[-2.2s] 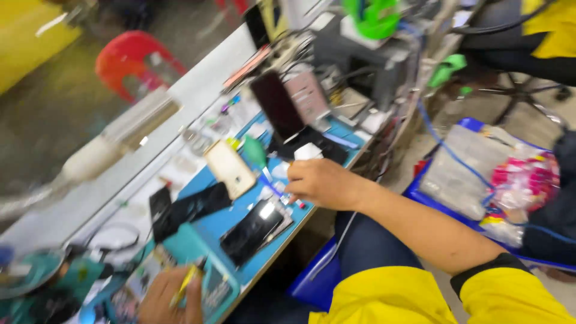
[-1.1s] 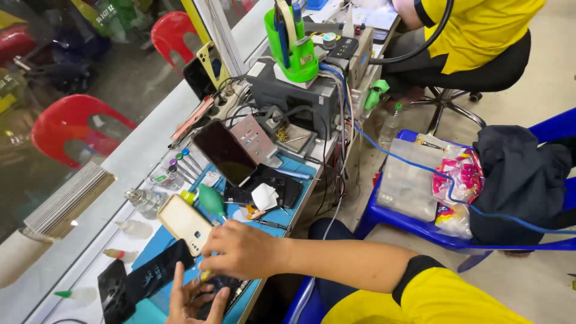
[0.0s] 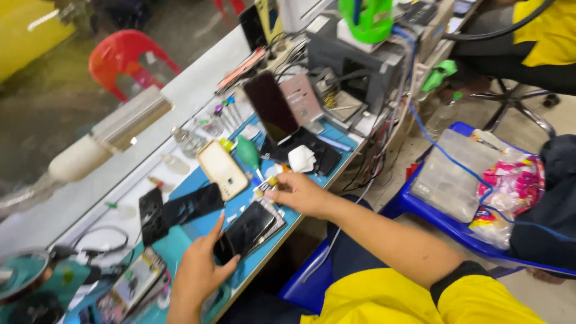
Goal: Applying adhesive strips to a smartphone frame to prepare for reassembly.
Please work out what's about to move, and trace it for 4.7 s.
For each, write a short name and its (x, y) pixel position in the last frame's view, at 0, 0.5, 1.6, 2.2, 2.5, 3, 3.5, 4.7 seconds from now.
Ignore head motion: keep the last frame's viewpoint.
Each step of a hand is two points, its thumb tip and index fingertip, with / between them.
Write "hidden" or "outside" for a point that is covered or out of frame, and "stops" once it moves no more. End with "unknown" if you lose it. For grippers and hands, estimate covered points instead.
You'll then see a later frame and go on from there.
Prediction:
yellow glue tube: (265, 186) (270, 197) (256, 264) (250, 266) (259, 282) (272, 281) (293, 182) (273, 208)
black phone display panel with orange flex cable: (243, 232) (242, 231) (229, 232) (233, 231) (237, 231) (233, 236) (208, 241) (202, 250)
left hand: (237, 259)/(222, 212) (234, 261)/(221, 216) (238, 262)/(213, 211) (238, 264)/(214, 210) (237, 264)/(214, 210) (241, 258)/(210, 208) (229, 266)/(186, 225) (227, 269)/(185, 236)
right hand: (266, 193)/(278, 197) (270, 200)/(273, 205) (261, 269)/(267, 263) (251, 275)/(256, 269) (259, 284)/(266, 275) (279, 283)/(277, 278) (288, 193)/(290, 189) (269, 217)/(279, 219)

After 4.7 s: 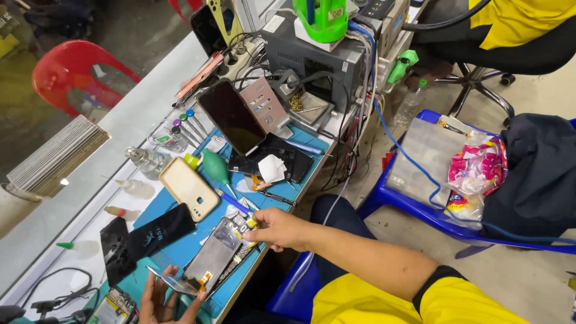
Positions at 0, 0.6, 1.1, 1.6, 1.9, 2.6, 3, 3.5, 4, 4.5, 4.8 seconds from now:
yellow glue tube: (247, 225) (250, 223) (249, 221) (257, 201) (260, 208) (253, 205) (254, 199) (247, 215) (241, 210) (245, 216) (244, 207)
right hand: (243, 236)/(254, 235) (249, 229)/(254, 229) (246, 225)/(250, 226) (255, 208)/(254, 205) (257, 214)/(260, 212) (248, 207)/(255, 209) (251, 201)/(256, 201) (243, 219)/(246, 211) (239, 213)/(242, 214) (245, 217)/(249, 218) (244, 212)/(247, 214)

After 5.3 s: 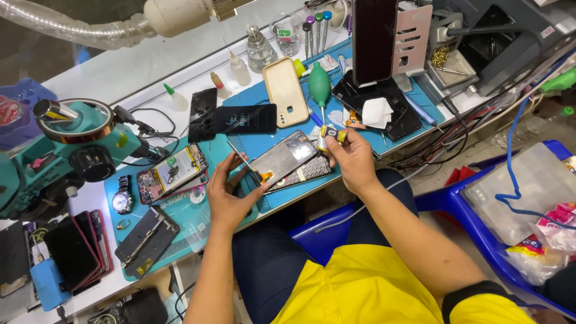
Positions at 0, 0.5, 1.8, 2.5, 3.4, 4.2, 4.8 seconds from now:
right hand: (328, 139)/(328, 142) (323, 133)/(324, 129) (330, 142)/(334, 142) stops

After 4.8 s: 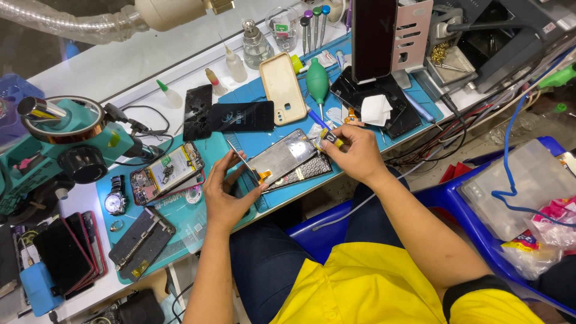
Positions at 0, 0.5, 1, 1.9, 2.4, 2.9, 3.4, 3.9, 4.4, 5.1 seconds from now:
yellow glue tube: (330, 139) (331, 140) (329, 142) (324, 144) (321, 147) (317, 149) (317, 148) (313, 150) stops
right hand: (328, 143)/(330, 137) (328, 145)/(331, 139) (327, 147)/(329, 142) (321, 149)/(323, 144) (317, 151)/(319, 147) (314, 153)/(316, 149) (314, 152)/(316, 148) (309, 155)/(312, 150) stops

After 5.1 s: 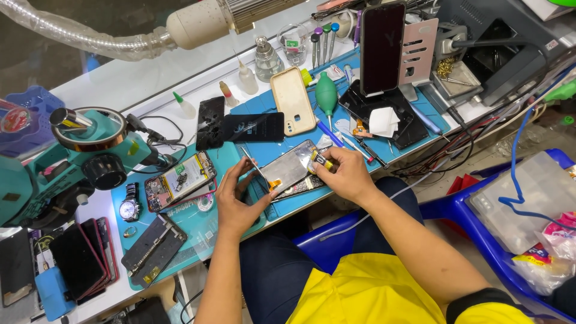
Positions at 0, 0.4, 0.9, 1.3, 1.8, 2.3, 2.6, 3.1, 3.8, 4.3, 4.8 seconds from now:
yellow glue tube: (321, 160) (319, 161) (317, 162) (315, 164) (313, 166) (310, 166) (310, 166) (310, 167) (316, 158) (316, 161) (311, 167)
right hand: (318, 165)/(319, 160) (316, 167)/(317, 162) (314, 168)/(316, 163) (311, 169)/(314, 165) (309, 170)/(312, 166) (307, 171)/(309, 167) (306, 172)/(309, 167) (302, 171)/(305, 169) (309, 165)/(309, 149) (313, 166)/(313, 153) (308, 172)/(309, 158)

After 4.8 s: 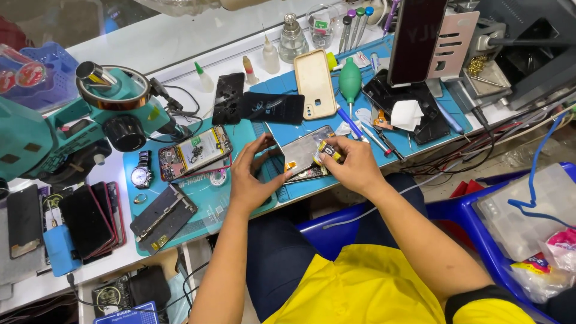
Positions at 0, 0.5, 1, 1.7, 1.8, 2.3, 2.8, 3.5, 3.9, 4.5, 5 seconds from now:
yellow glue tube: (328, 151) (327, 152) (325, 152) (319, 155) (318, 156) (315, 157) (310, 159) (305, 161) (303, 162) (312, 158) (368, 150)
right hand: (325, 156)/(326, 142) (324, 157)/(325, 142) (321, 158)/(323, 144) (315, 161)/(318, 148) (315, 161)/(317, 148) (310, 164)/(312, 149) (305, 165)/(306, 151) (302, 166)/(301, 152) (299, 167)/(299, 154) (308, 162)/(309, 148) (362, 155)/(359, 143)

